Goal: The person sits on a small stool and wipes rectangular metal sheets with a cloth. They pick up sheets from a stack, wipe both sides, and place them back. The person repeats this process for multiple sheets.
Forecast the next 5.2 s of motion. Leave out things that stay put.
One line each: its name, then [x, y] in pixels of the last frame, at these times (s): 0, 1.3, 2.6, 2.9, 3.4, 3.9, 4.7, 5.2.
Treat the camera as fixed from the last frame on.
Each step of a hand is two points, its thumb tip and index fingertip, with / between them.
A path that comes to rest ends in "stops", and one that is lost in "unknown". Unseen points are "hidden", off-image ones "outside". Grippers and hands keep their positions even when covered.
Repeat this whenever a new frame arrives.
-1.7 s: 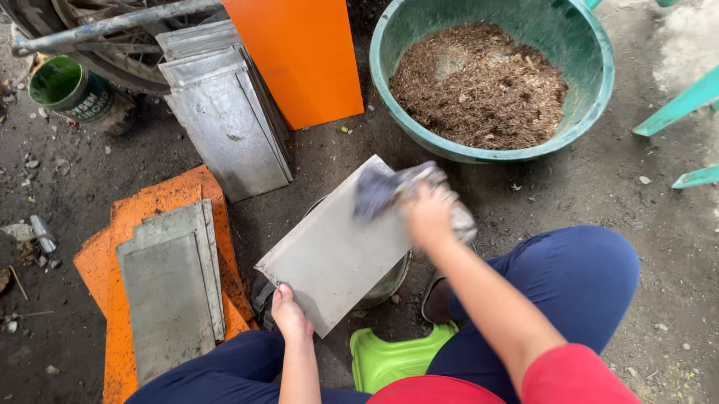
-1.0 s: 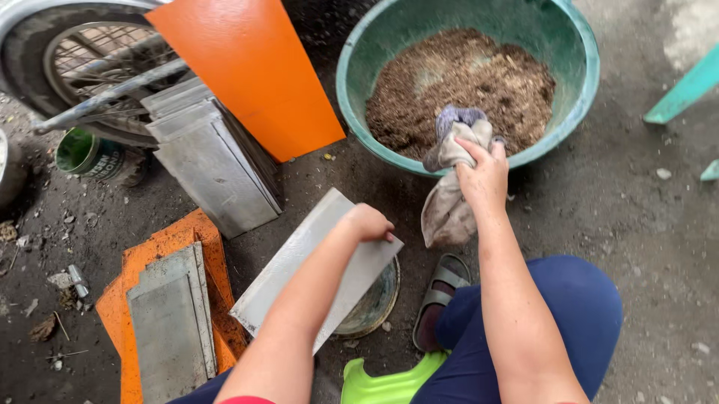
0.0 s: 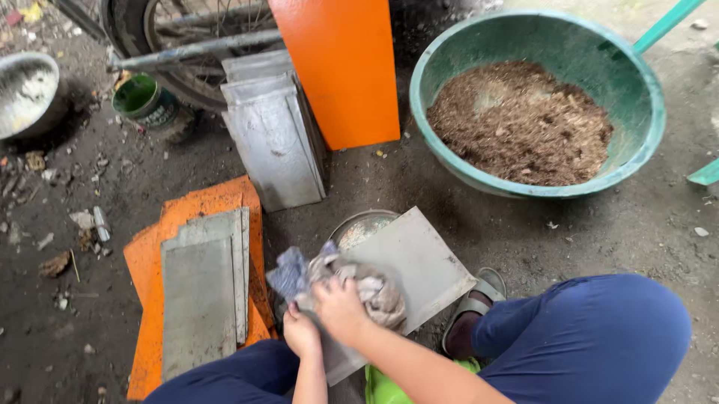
gray and purple cloth: [339, 286] [493, 192] [330, 182] [402, 190] [448, 202] [501, 135] [477, 124] [497, 134]
rectangular metal sheet: [388, 286] [368, 272] [368, 238] [349, 257] [356, 243] [389, 215] [400, 229] [392, 211]
left hand: [289, 296]/[296, 305] [289, 291]/[298, 295] [303, 256]/[304, 256] [286, 277]/[288, 276] [276, 284]/[278, 280] [304, 279]/[307, 272] [404, 199]/[365, 111] [393, 170]/[364, 144]
right hand: [322, 309]/[321, 303] [483, 200]/[481, 190] [335, 222]/[308, 200] [395, 211]/[396, 201] [458, 187]/[452, 171] [497, 148]/[494, 128] [413, 139]/[408, 131] [515, 99]/[499, 86]

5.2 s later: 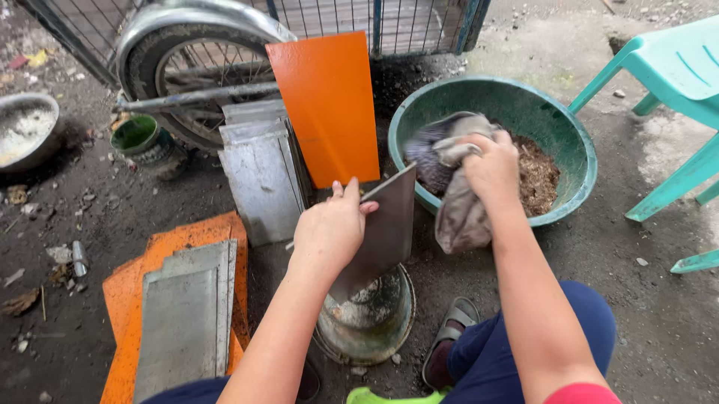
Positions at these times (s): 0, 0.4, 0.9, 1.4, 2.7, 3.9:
gray and purple cloth: [458, 174] [405, 246] [437, 270] [371, 204] [398, 270] [481, 214]
rectangular metal sheet: [373, 236] [369, 240] [356, 239] [316, 264] [237, 252] [331, 273]
left hand: [373, 200]/[349, 179] [368, 207]/[352, 215] [328, 212]/[320, 211] [262, 282]/[262, 279] [170, 342]/[182, 327] [255, 297]/[266, 293]
right hand: [470, 147]/[458, 137] [412, 216]/[406, 200] [439, 245]/[432, 238] [363, 224]/[358, 213] [407, 250]/[390, 236] [477, 206]/[484, 187]

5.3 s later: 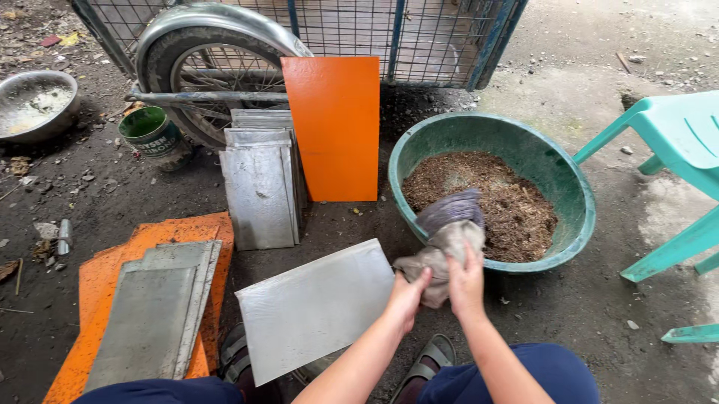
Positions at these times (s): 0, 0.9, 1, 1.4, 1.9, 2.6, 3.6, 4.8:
gray and purple cloth: [449, 241] [502, 213] [478, 241] [363, 256] [319, 277] [477, 248] [342, 286] [408, 240]
rectangular metal sheet: [318, 309] [318, 309] [325, 308] [329, 311] [347, 313] [350, 256] [342, 300] [350, 313]
left hand: [428, 271]/[415, 267] [288, 241]/[272, 226] [255, 256]/[236, 240] [252, 322]/[255, 323] [264, 330]/[271, 325] [288, 296]/[297, 288] [325, 371]/[319, 363] [312, 366]/[299, 362]
right hand: [451, 251]/[465, 234] [478, 238]/[497, 214] [486, 237]/[496, 220] [354, 260]/[360, 241] [322, 292]/[316, 274] [477, 226]/[483, 218] [330, 303]/[320, 276] [384, 239]/[385, 219]

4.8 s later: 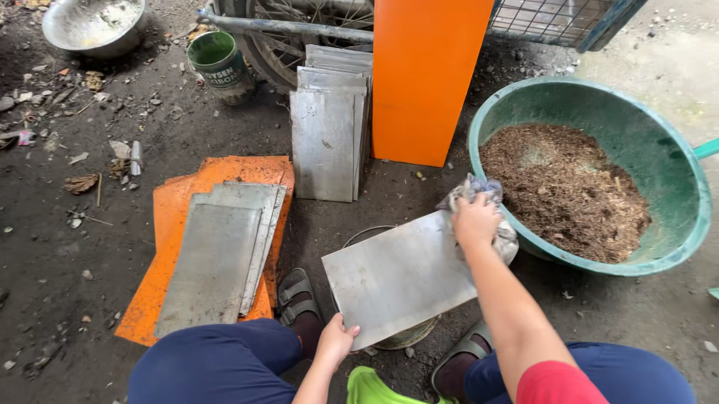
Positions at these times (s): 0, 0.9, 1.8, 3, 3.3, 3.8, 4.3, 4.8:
gray and purple cloth: [481, 215] [541, 260] [426, 265] [430, 260] [431, 257] [430, 256] [427, 255] [464, 261]
rectangular metal sheet: [402, 277] [406, 270] [328, 149] stops
rectangular metal sheet: [211, 267] [211, 267] [211, 267] [209, 266] [211, 264] [209, 265] [165, 267] [184, 216]
left hand: [363, 323]/[350, 316] [354, 279]/[346, 275] [313, 120]/[321, 122] [168, 275]/[173, 303] [219, 316]/[205, 321] [212, 321]/[207, 324] [125, 308]/[126, 305] [134, 287]/[129, 295]
right hand: [454, 210]/[459, 189] [537, 245]/[550, 232] [401, 293]/[399, 276] [407, 284]/[406, 268] [407, 280]/[406, 263] [406, 278]/[406, 263] [405, 276]/[405, 261] [471, 248]/[476, 234]

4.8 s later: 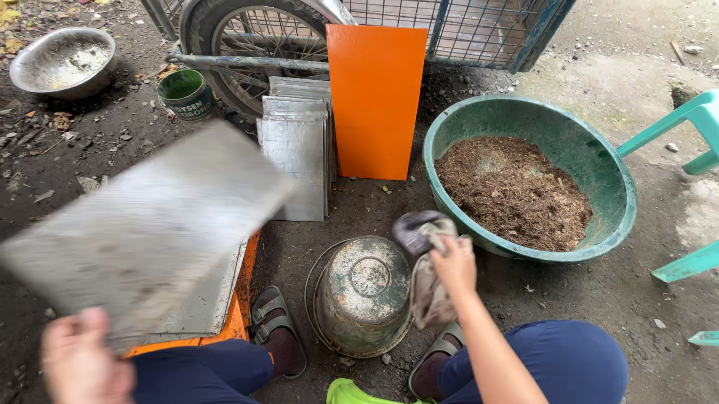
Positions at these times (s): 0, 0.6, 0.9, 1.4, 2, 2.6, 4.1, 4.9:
gray and purple cloth: [428, 264] [338, 299] [406, 244] [405, 227] [457, 243] [423, 249] [445, 272] [410, 252]
rectangular metal sheet: [152, 233] [377, 281] [360, 295] [364, 294] [368, 297] [357, 298] stops
left hand: [101, 308]/[95, 317] [311, 316]/[309, 311] [314, 317]/[312, 312] [311, 306]/[305, 301] [306, 314]/[305, 310] [311, 305]/[307, 302] [369, 224]/[344, 205] [294, 289]/[294, 301]
right hand: [432, 251]/[436, 237] [320, 326]/[313, 308] [402, 251]/[403, 241] [397, 239]/[395, 219] [443, 228]/[452, 215] [417, 239]/[424, 232] [446, 261]/[451, 251] [405, 266]/[402, 248]

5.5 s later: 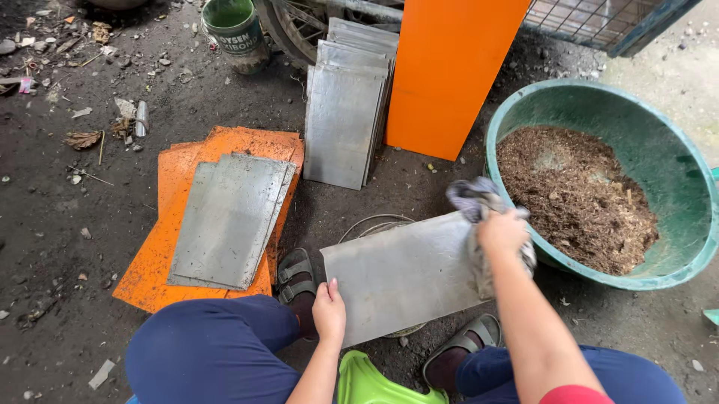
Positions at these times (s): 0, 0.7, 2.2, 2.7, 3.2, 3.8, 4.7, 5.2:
gray and purple cloth: [489, 230] [398, 271] [390, 255] [503, 236] [422, 244] [386, 254] [479, 246] [383, 264]
rectangular metal sheet: [404, 276] [408, 279] [406, 271] [403, 269] [400, 270] [405, 266] [396, 266] [400, 262]
left hand: [332, 270]/[333, 284] [337, 270]/[329, 283] [332, 265]/[330, 275] [334, 261]/[331, 272] [334, 258]/[327, 267] [341, 268]/[331, 278] stops
right hand: [483, 214]/[495, 212] [398, 294]/[391, 281] [396, 278]/[386, 259] [496, 235]/[501, 223] [425, 264]/[423, 248] [392, 271]/[387, 258] [477, 255]/[484, 236] [394, 283]/[388, 264]

